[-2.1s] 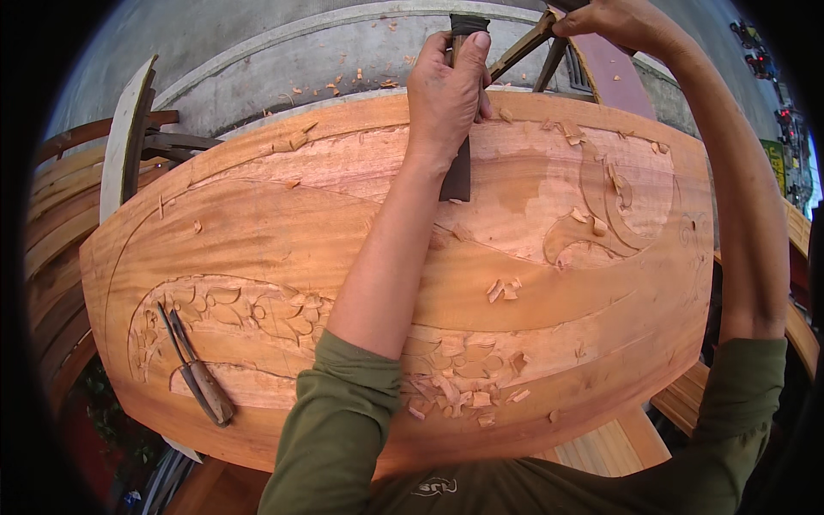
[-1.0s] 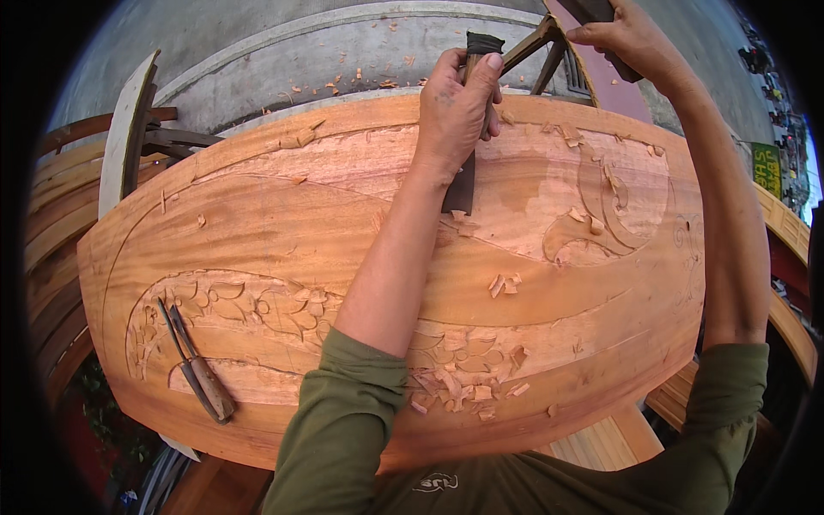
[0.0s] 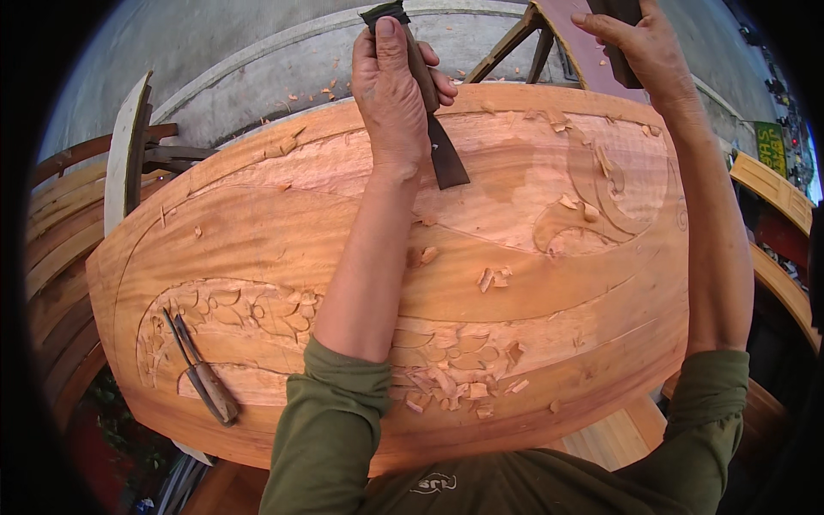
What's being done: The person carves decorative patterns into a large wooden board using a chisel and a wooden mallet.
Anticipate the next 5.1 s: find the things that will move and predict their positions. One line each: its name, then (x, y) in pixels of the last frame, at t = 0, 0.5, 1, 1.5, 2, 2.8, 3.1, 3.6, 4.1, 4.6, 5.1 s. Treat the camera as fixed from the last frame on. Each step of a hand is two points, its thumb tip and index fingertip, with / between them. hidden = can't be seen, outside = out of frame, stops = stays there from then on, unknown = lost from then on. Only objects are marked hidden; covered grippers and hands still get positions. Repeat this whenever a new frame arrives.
wide flat chisel with black-wrapped handle: (422, 95) (457, 91) (459, 100) (461, 106) (461, 110) (466, 110) (468, 125) (486, 141) (417, 101) (476, 95) (482, 100)
dark wooden mallet: (618, 19) (621, 25) (532, 11) (608, 19) (569, 23) (531, 12) (508, 26) (577, 30) (646, 137) (640, 132) (678, 118)
left hand: (384, 24)/(410, 43) (456, 11)/(464, 35) (467, 21)/(468, 43) (476, 35)/(478, 54) (479, 37)/(477, 56) (490, 43)/(484, 63) (493, 41)/(487, 58) (524, 71)/(514, 81) (393, 22)/(410, 47) (481, 24)/(479, 47) (491, 27)/(492, 51)
right hand: (581, 20)/outside outside (568, 44)/outside outside (577, 73)/(493, 8) (577, 49)/outside (575, 77)/(526, 8) (584, 83)/(572, 21) (605, 163)/(624, 140) (603, 158)/(621, 135) (631, 147)/(656, 124)

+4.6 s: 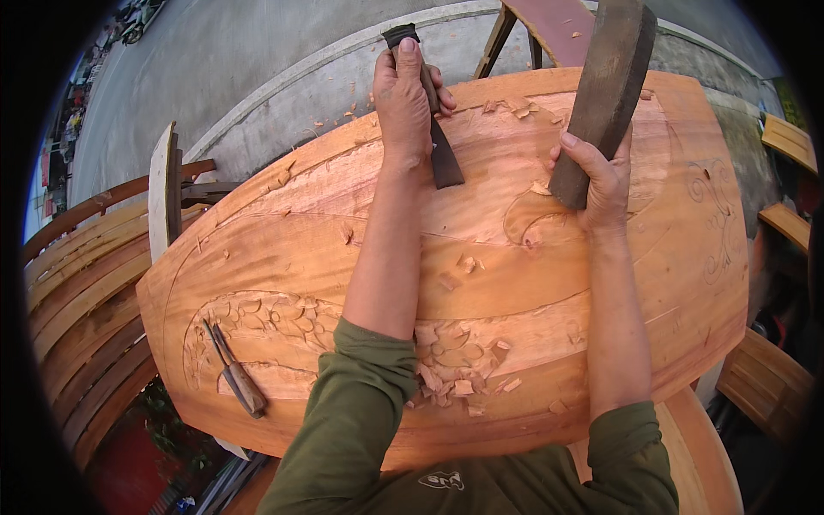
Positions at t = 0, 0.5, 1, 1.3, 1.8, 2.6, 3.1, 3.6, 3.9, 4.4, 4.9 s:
wide flat chisel with black-wrapped handle: (426, 106) (428, 109) (433, 103) (444, 103) (440, 123) (438, 113) (447, 116) (439, 122) (459, 137) (426, 109) (439, 121)
dark wooden mallet: (605, 98) (632, 66) (558, 14) outside (447, 26) outside (452, 11) outside (462, 1) outside (528, 8)
left hand: (407, 40)/(420, 60) (411, 40)/(429, 60) (427, 37)/(440, 55) (436, 36)/(451, 55) (430, 45)/(446, 67) (433, 45)/(445, 67) (436, 46)/(451, 69) (430, 57)/(445, 80) (452, 57)/(468, 82) (393, 48)/(417, 58) (433, 57)/(443, 76)
right hand: (566, 136)/(590, 107) (585, 116)/(614, 82) (526, 18)/outside outside (526, 33)/outside outside (524, 11)/outside outside (511, 16)/outside outside (529, 21)/outside

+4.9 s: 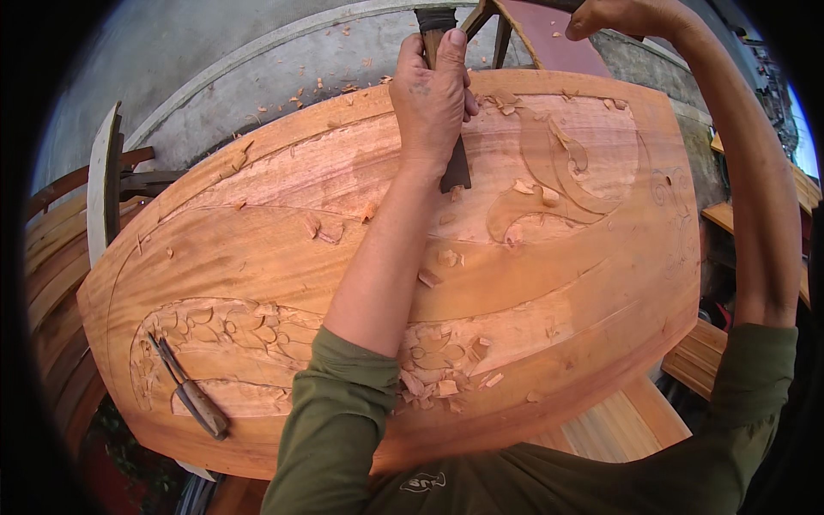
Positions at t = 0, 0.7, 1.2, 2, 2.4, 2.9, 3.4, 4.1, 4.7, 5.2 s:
wide flat chisel with black-wrapped handle: (447, 102) (459, 109) (481, 105) (480, 115) (486, 131) (418, 90) (443, 96) (447, 104) (453, 117) (436, 106)
dark wooden mallet: (566, 5) outside outside outside (525, 29) (608, 20) outside outside (483, 13) (560, 3)
left hand: (458, 32)/(458, 54) (482, 38)/(483, 63) (486, 33)/(483, 59) (504, 44)/(496, 65) (505, 48)/(506, 74) (405, 11)/(422, 28) (453, 22)/(450, 42) (473, 36)/(465, 56) (479, 38)/(470, 59) (446, 22)/(453, 50)
right hand: (566, 18)/outside (566, 11)/outside outside (567, 31)/outside (573, 75)/(545, 8) outside (563, 21)/outside (574, 52)/outside (542, 42)/outside (555, 42)/outside

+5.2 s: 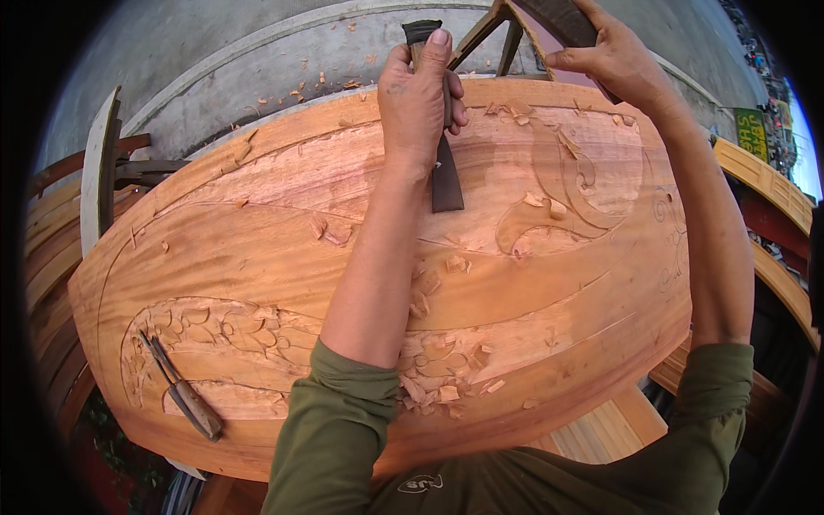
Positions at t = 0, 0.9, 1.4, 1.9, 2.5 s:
wide flat chisel with black-wrapped handle: (436, 117) (456, 115) (465, 125) (442, 113) (462, 115)
dark wooden mallet: (564, 21) (524, 13) (600, 39) (612, 56) (620, 34)
left hand: (454, 34)/(456, 61) (485, 47)/(472, 66) (496, 54)/(480, 74) (441, 33)/(441, 58) (472, 38)/(458, 59)
right hand: (556, 59)/outside (560, 65)/outside (557, 45)/outside (569, 16)/outside (541, 12)/outside

